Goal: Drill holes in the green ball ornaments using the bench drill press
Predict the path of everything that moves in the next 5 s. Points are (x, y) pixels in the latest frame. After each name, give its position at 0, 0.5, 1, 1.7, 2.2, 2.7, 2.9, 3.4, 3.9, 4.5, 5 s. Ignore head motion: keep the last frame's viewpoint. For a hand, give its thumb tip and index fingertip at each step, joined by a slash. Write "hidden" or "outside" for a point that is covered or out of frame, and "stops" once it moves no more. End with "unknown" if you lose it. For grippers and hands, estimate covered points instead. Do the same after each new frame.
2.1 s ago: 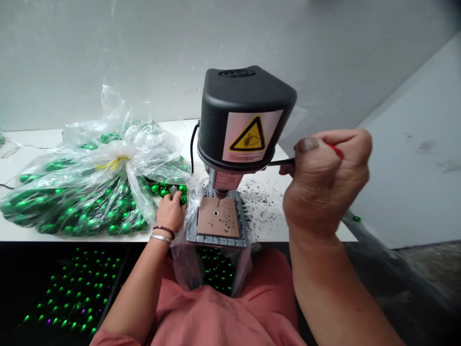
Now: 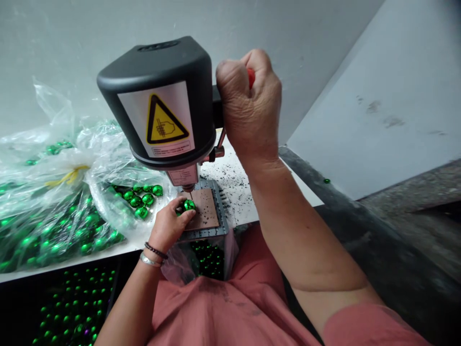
drill press feed lever with red knob: (249, 78) (250, 82) (255, 192) (245, 206) (259, 125) (262, 127) (265, 130) (262, 130) (254, 90) (250, 82) (249, 78)
green ball ornament: (189, 206) (194, 204) (195, 204) (194, 204) (192, 218) hidden hidden hidden hidden hidden hidden
green ball ornament: hidden hidden hidden hidden hidden hidden (182, 211) (189, 206) stops
left hand: (192, 210)/(189, 201) (198, 210)/(196, 199) (197, 211)/(195, 204) (196, 211)/(195, 206) (195, 227)/(195, 213) unknown
right hand: (224, 57)/(241, 87) (224, 63)/(240, 93) (234, 184)/(238, 183) (231, 199)/(232, 203) (240, 107)/(240, 128) (239, 113)/(239, 128) (241, 116)/(241, 128) (240, 117)/(242, 131) (231, 71)/(241, 101) (226, 64)/(239, 91) (224, 61)/(241, 87)

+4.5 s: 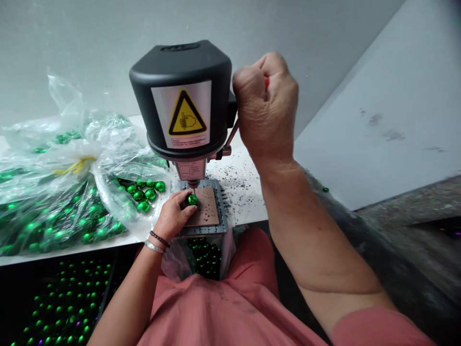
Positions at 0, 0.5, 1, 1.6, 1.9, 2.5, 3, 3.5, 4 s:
drill press feed lever with red knob: (265, 85) (264, 81) (264, 81) (263, 81) (270, 96) (258, 191) (257, 196) (259, 89) (250, 90)
green ball ornament: (192, 201) (192, 200) (189, 200) (198, 201) (197, 201) (197, 202) (197, 201) (196, 203) (199, 226)
left hand: (194, 206)/(193, 192) (193, 204)/(193, 192) (192, 203)/(191, 194) (200, 206)/(201, 194) (200, 207)/(200, 199) (200, 207)/(199, 197) (201, 207)/(199, 199) (200, 210)/(198, 198) (165, 195)/(164, 188)
right hand: (245, 67)/(254, 93) (242, 64)/(255, 89) (243, 61)/(254, 89) (240, 62)/(253, 89) (246, 81)/(255, 102) (241, 182)/(245, 180) (238, 192)/(238, 194) (255, 62)/(255, 106) (245, 56)/(251, 91)

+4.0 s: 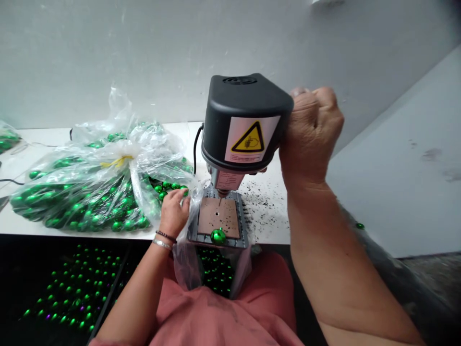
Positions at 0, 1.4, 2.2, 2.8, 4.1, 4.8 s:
drill press feed lever with red knob: (301, 117) (309, 112) (312, 111) (312, 112) (308, 205) (284, 222)
left hand: (190, 199)/(189, 192) (217, 210)/(211, 202) (221, 216)/(218, 204) (218, 210)/(217, 206) (221, 216)/(220, 207) (221, 216)/(220, 210)
right hand: (301, 89)/(301, 118) (297, 89)/(303, 116) (306, 87)/(303, 114) (304, 86)/(308, 115) (282, 193)/(291, 193) (269, 208)/(266, 219)

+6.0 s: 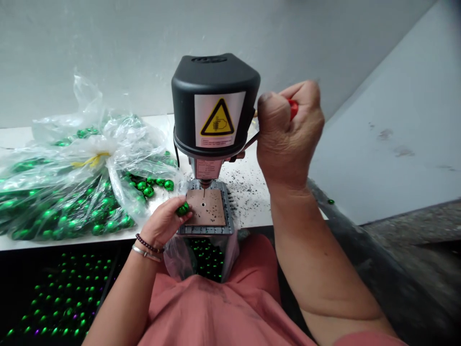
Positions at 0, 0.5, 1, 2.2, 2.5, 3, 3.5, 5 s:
drill press feed lever with red knob: (291, 109) (292, 108) (294, 108) (294, 136) (284, 178) (272, 197) (283, 176) (290, 108)
green ball ornament: (183, 209) (192, 200) (199, 199) (206, 200) (205, 201) (205, 202) (205, 201) hidden
left hand: (183, 192)/(184, 199) (198, 204)/(196, 195) (203, 204)/(204, 197) (209, 206)/(210, 195) (208, 206)/(210, 194) (208, 206)/(208, 194) (208, 207)/(207, 195) (170, 187)/(167, 183)
right hand: (269, 93)/(276, 115) (273, 90)/(279, 112) (270, 91)/(281, 113) (272, 122)/(279, 136) (263, 165)/(269, 173) (253, 187)/(259, 184) (260, 167)/(264, 166) (269, 90)/(270, 110)

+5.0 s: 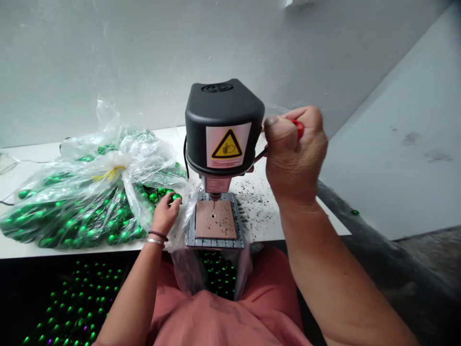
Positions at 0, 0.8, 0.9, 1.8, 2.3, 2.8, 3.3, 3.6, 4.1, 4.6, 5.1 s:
drill press feed lever with red knob: (296, 129) (296, 122) (293, 120) (291, 202) (284, 213) (297, 188) (297, 133) (298, 133) (299, 133) (299, 129) (300, 175)
green ball ornament: (176, 199) (209, 210) (211, 211) (215, 213) (215, 213) (214, 214) (223, 282) hidden hidden hidden hidden
green ball ornament: hidden hidden hidden hidden hidden hidden hidden (200, 223) (208, 213) (218, 212) (219, 212)
left hand: (180, 199)/(177, 194) (213, 216)/(210, 208) (214, 216)/(211, 208) (218, 219)/(215, 206) (218, 219)/(214, 212) (217, 218)/(213, 210) (216, 223)/(215, 225) (199, 205)/(198, 212) (208, 215)/(206, 210) (216, 216)/(212, 204) (219, 218)/(216, 205)
right hand: (274, 114)/(277, 130) (270, 107)/(284, 127) (267, 106)/(283, 125) (267, 189)/(276, 193) (263, 201)/(268, 200) (274, 176)/(277, 179) (275, 121)/(281, 137) (279, 120)/(283, 136) (280, 121)/(288, 134) (277, 116)/(290, 132) (276, 162)/(284, 169)

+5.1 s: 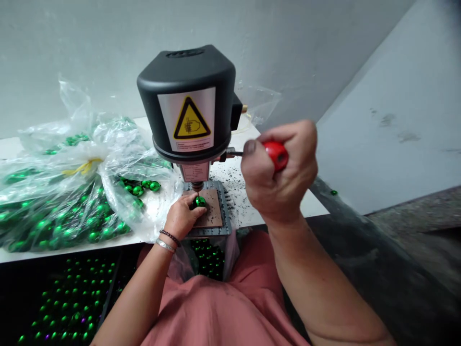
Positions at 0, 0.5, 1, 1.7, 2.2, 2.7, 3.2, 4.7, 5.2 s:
drill press feed lever with red knob: (274, 156) (261, 196) (259, 201) (262, 95) (261, 96) (263, 93) (271, 91) (277, 110) (265, 189)
green ball ornament: (200, 202) (196, 203) (195, 204) (196, 279) hidden hidden hidden hidden hidden
green ball ornament: hidden hidden hidden hidden (163, 194) (160, 198) (188, 205) (199, 202) (199, 203)
green ball ornament: hidden hidden hidden hidden hidden (155, 216) (176, 208) hidden hidden
left hand: (204, 208)/(201, 195) (203, 208)/(200, 195) (204, 208)/(201, 196) (160, 189)/(161, 185) (167, 196)/(167, 188) (158, 197)/(161, 188) (193, 208)/(188, 197) (201, 209)/(200, 195) (201, 209)/(201, 200)
right hand: (249, 142)/(258, 151) (241, 188)/(245, 185) (240, 193)/(243, 190) (248, 68)/(254, 100) (252, 65)/(254, 97) (253, 63)/(256, 97) (254, 65)/(260, 95) (259, 85)/(261, 112) (245, 178)/(251, 185)

